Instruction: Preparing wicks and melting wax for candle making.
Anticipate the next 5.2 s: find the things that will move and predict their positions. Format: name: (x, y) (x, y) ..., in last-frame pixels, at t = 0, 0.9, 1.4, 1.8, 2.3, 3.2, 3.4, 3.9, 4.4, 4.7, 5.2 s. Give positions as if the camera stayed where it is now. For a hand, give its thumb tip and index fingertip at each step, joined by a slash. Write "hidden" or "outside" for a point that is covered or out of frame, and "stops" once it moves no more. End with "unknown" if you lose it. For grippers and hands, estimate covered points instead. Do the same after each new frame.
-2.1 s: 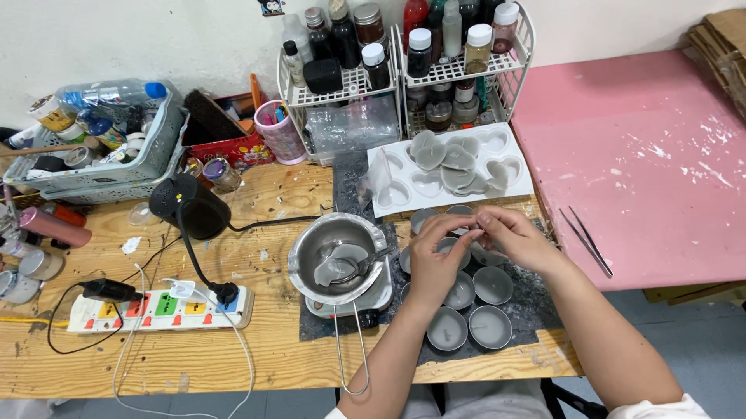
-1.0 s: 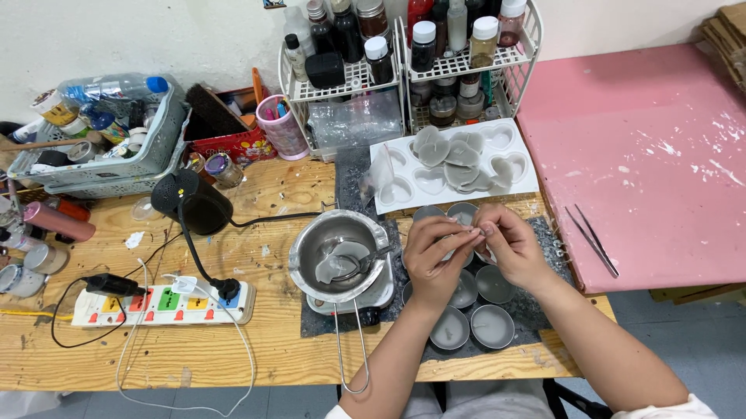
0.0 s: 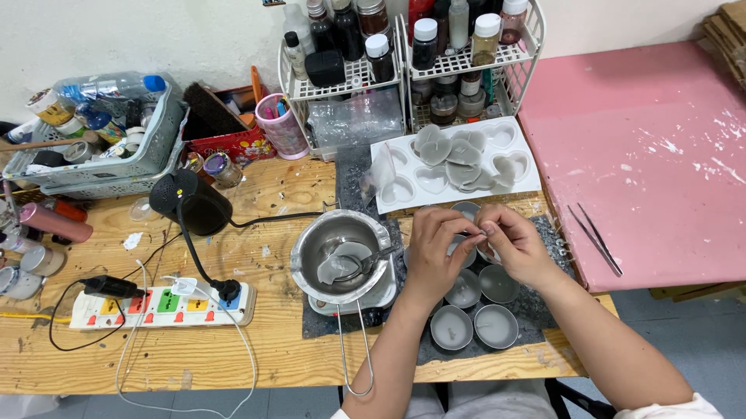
small wick with metal tab: (483, 233) (498, 218) (484, 224) (491, 229) (494, 231) (475, 231) (475, 232) (471, 235) (475, 232) (474, 231) (479, 248)
left hand: (482, 239)/(472, 227) (507, 258)/(511, 248) (356, 269)/(361, 243) (500, 273)/(482, 239) (492, 241)/(495, 224) (472, 245)/(473, 227) (471, 245)/(473, 227) (469, 249)/(468, 230) (470, 240)/(473, 227) (471, 237)/(470, 225) (462, 232)/(461, 224)
right hand: (486, 227)/(483, 235) (504, 210)/(498, 220) (493, 217)/(488, 226) (500, 220)/(492, 229) (496, 234)/(494, 232) (477, 239)/(477, 235) (478, 239)/(478, 236) (475, 244)/(474, 240) (477, 238)/(477, 235) (477, 237)/(477, 233) (490, 236)/(482, 237)

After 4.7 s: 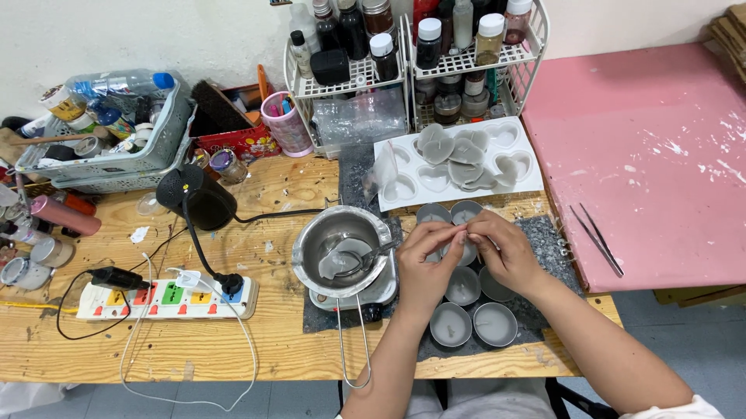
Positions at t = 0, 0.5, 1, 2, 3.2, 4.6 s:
small wick with metal tab: (466, 230) (471, 248) (490, 230) (571, 227) hidden hidden
left hand: (463, 236)/(462, 224) (454, 230)/(453, 222) (477, 273)/(473, 256) (307, 349)/(306, 340) (350, 330)/(380, 311) (382, 322)/(399, 316)
right hand: (470, 236)/(470, 233) (482, 235)/(475, 236) (502, 209)/(492, 213) (587, 228)/(580, 219) (454, 278)/(445, 222) (380, 260)/(370, 256)

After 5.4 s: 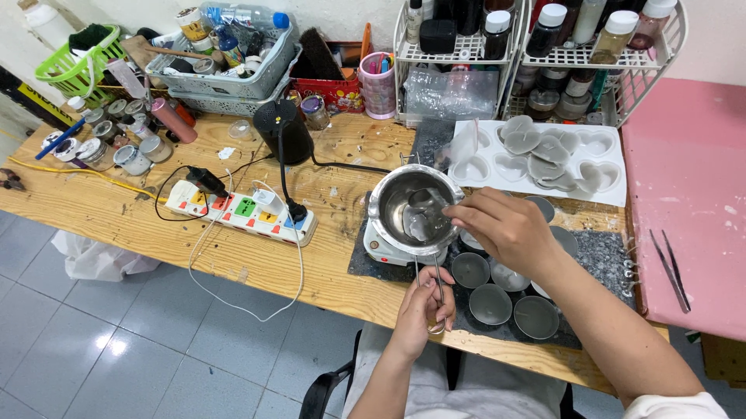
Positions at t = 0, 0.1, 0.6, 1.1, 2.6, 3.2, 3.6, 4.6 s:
metal spoon: (435, 206) (431, 206) (427, 221) (429, 224) (437, 217) (432, 216) (428, 221) (422, 208)
right hand: (458, 224)/(451, 209) (456, 229)/(444, 213) (451, 237)/(439, 221) (448, 239)/(441, 226) (456, 232)/(454, 220) (455, 235)/(448, 222) (452, 241)/(441, 227) (450, 235)/(437, 221)

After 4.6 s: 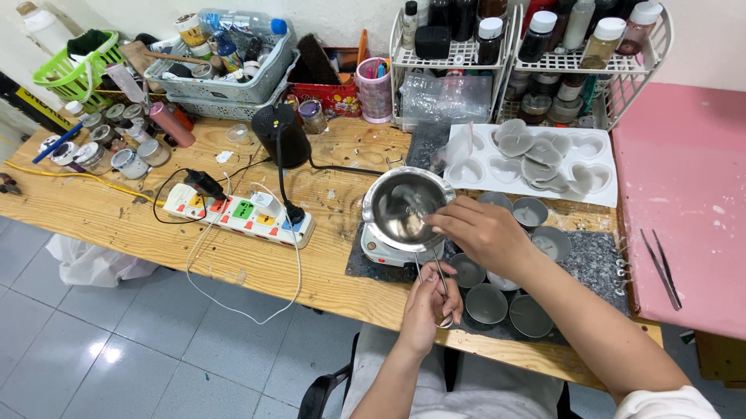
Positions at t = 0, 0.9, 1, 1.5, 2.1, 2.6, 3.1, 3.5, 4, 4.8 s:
metal spoon: (416, 207) (439, 214) (441, 200) (441, 202) (442, 207) (428, 195) (431, 208) (435, 197) (441, 208) (442, 204)
right hand: (444, 233)/(431, 219) (459, 215)/(457, 210) (457, 209)/(459, 204) (460, 204)/(459, 198) (471, 186)/(460, 195) (455, 222)/(440, 208) (457, 226)/(444, 209) (458, 226)/(447, 208) (460, 207)/(454, 206) (463, 203)/(461, 197)

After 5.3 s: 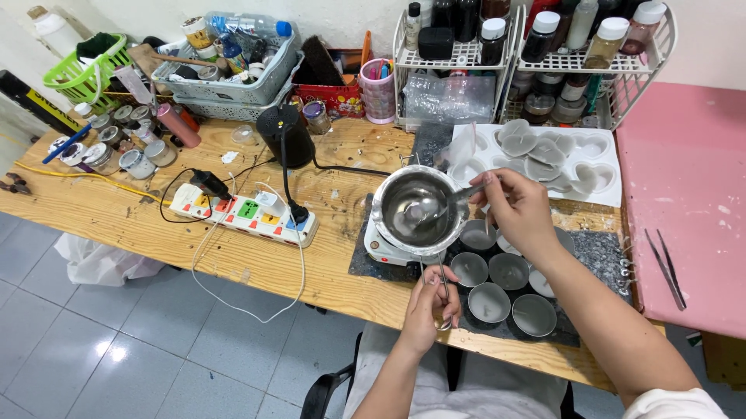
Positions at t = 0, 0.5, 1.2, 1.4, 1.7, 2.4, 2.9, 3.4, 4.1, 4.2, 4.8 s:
metal spoon: (449, 205) (437, 210) (444, 197) (440, 209) (440, 207) (441, 198) (440, 213) (422, 221) (427, 196) (430, 204) (428, 193)
left hand: (433, 275)/(453, 281) (435, 275)/(454, 280) (436, 275)/(456, 279) (436, 275)/(455, 279) (434, 273)/(454, 278) (437, 269)/(455, 280) (436, 266)/(456, 277) (427, 265)/(449, 274) (399, 254)/(423, 276) (402, 255)/(427, 275) (407, 255)/(433, 274)
right hand: (485, 178)/(473, 187) (463, 228)/(451, 213) (469, 228)/(453, 213) (469, 234)/(452, 219) (467, 225)/(453, 210) (478, 223)/(453, 208) (485, 235)/(460, 221) (431, 217)/(432, 207) (467, 222)/(440, 208) (468, 219)/(439, 211) (465, 211)/(438, 204)

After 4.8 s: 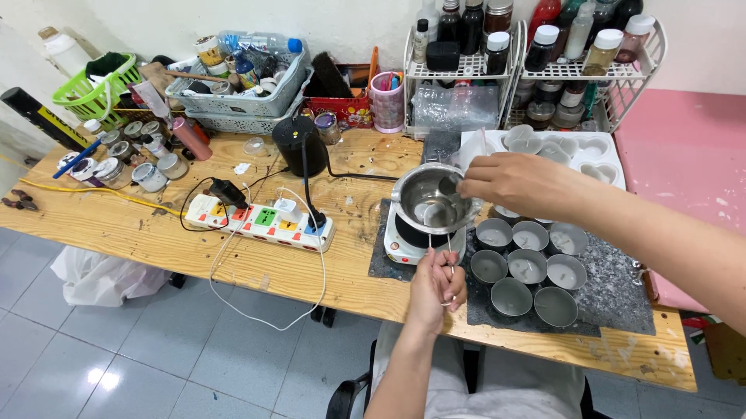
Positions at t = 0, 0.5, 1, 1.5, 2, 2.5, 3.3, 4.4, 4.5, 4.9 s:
metal spoon: (451, 185) (438, 208) (418, 198) (441, 201) (420, 192) (438, 185) (451, 212) (435, 186) (439, 188) (448, 199)
left hand: (429, 247)/(455, 264) (441, 247)/(469, 260) (425, 242)/(445, 269) (384, 235)/(398, 219) (369, 212)/(387, 206) (368, 202)/(386, 198) (370, 204)/(387, 198) (446, 244)/(476, 258) (451, 246)/(481, 258) (458, 242)/(491, 252)
right hand: (487, 200)/(461, 195) (441, 176)/(444, 173) (424, 191)/(422, 181) (449, 188)/(454, 183) (424, 180)/(427, 176) (449, 193)/(451, 188) (466, 213)/(452, 206) (489, 195)/(448, 191) (490, 196)/(451, 191) (492, 200)/(459, 192)

